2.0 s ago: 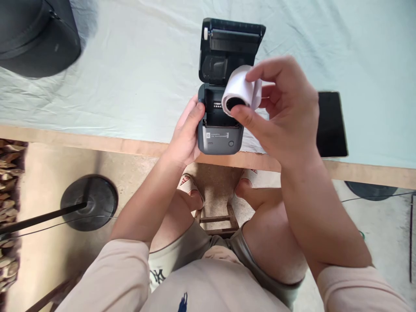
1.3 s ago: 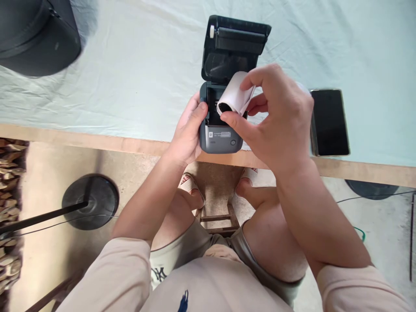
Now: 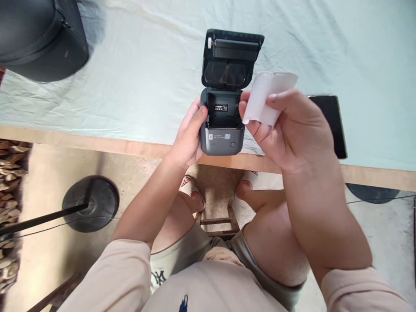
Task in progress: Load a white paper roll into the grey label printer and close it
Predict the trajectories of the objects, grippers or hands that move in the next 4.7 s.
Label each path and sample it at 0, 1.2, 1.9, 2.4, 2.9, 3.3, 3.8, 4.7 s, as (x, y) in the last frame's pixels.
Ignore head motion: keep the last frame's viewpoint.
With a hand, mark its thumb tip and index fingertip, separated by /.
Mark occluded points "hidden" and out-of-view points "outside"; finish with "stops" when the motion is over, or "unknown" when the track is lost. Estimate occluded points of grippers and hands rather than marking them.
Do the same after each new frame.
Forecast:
grey label printer: (222, 120) (222, 121) (222, 122) (219, 121) (223, 125) (218, 125) (216, 123) (227, 133)
white paper roll with wide black core: hidden (271, 84) (225, 110) (218, 118) (224, 123) hidden hidden (233, 131)
left hand: (204, 103)/(217, 99) (206, 101)/(220, 98) (206, 103)/(220, 99) (199, 101)/(215, 106) (225, 137)/(218, 100) (208, 113)/(214, 102) (191, 99)/(213, 104) (219, 117)/(231, 107)

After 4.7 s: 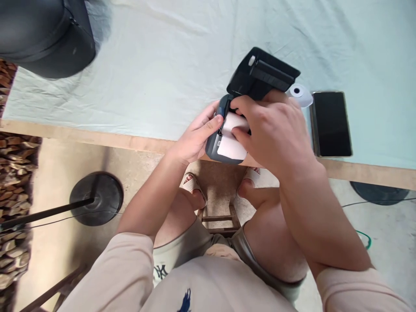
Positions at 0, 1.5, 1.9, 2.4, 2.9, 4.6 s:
grey label printer: (229, 128) (220, 114) (220, 114) (225, 119) (229, 126) hidden
white paper roll with wide black core: (235, 127) (259, 114) stops
white paper roll with narrow core: (298, 96) (298, 96) (313, 70) (232, 106) (230, 124) hidden
left hand: (221, 112)/(233, 102) (200, 95)/(215, 88) (203, 96)/(217, 92) (208, 100)/(219, 95) (227, 136)/(219, 97) unknown
right hand: (240, 126)/(234, 115) (278, 103)/(307, 76) (299, 85)/(341, 49) (238, 110)/(233, 111) unknown

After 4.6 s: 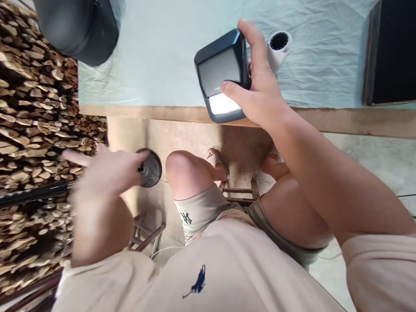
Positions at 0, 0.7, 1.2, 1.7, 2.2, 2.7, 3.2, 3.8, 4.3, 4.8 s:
grey label printer: hidden (220, 79) (227, 49) (191, 65) (211, 74) (222, 82) (209, 77) (211, 74) (215, 76) (218, 78)
white paper roll with wide black core: (277, 50) (277, 50) (277, 50) (277, 50) (277, 50) (277, 50) (277, 50) (277, 50) (281, 39) (286, 25)
white paper roll with narrow core: hidden hidden hidden hidden hidden (222, 77) (263, 49) (334, 3) stops

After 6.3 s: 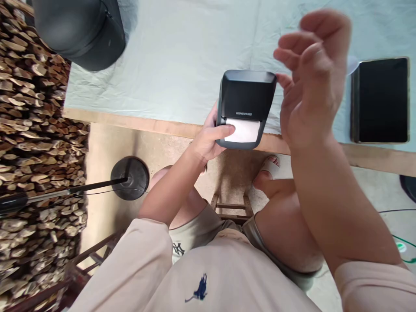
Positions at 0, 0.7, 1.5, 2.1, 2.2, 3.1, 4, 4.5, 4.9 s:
white paper roll with wide black core: hidden hidden (245, 103) (288, 79) (288, 81) (284, 93) (284, 93) (284, 93) hidden
white paper roll with narrow core: (352, 66) (352, 66) (352, 66) (352, 66) (352, 66) (352, 66) (256, 100) (243, 106) hidden
left hand: (236, 128)/(237, 104) (210, 92)/(242, 94) (223, 95)/(247, 101) (221, 94)/(246, 98) (219, 94)/(245, 100) (216, 94)/(244, 95) (227, 97)/(248, 96) (234, 116)/(239, 102) (222, 111)/(233, 110)
right hand: (298, 60)/(292, 34) (247, 104)/(246, 69) (258, 87)/(252, 80) (291, 87)/(286, 46) unknown

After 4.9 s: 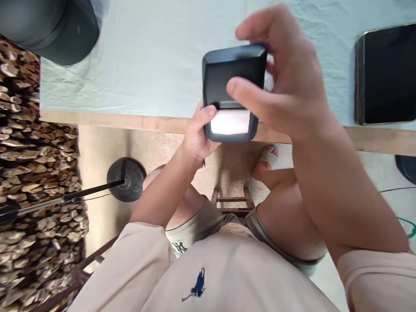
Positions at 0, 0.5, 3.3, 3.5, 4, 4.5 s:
grey label printer: (233, 94) (231, 91) (238, 95) (239, 94) (241, 97) (242, 98)
white paper roll with wide black core: hidden hidden (290, 57) (315, 43) (270, 64) (250, 94)
left hand: (214, 99)/(226, 98) (198, 83)/(233, 81) (211, 82)/(235, 87) (210, 81)/(233, 84) (223, 84)/(247, 78) (226, 85)/(246, 82)
right hand: (242, 84)/(237, 41) (240, 92)/(233, 44) (270, 74)/(313, 30) (308, 56)/(308, 41) (247, 97)/(281, 61) (255, 97)/(245, 88)

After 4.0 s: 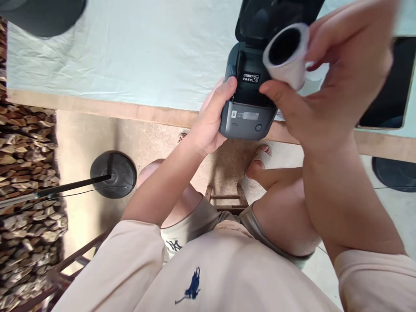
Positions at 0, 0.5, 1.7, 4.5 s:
white paper roll with wide black core: (287, 56) (259, 88) hidden hidden
white paper roll with narrow core: hidden (346, 46) (346, 46) (322, 66)
left hand: (234, 75)/(259, 70) (237, 76)/(257, 75) (237, 96)/(247, 80) (223, 72)/(257, 82)
right hand: (259, 90)/(298, 55) (265, 92)/(256, 81) (274, 76)/(284, 28) (343, 71)/(321, 54)

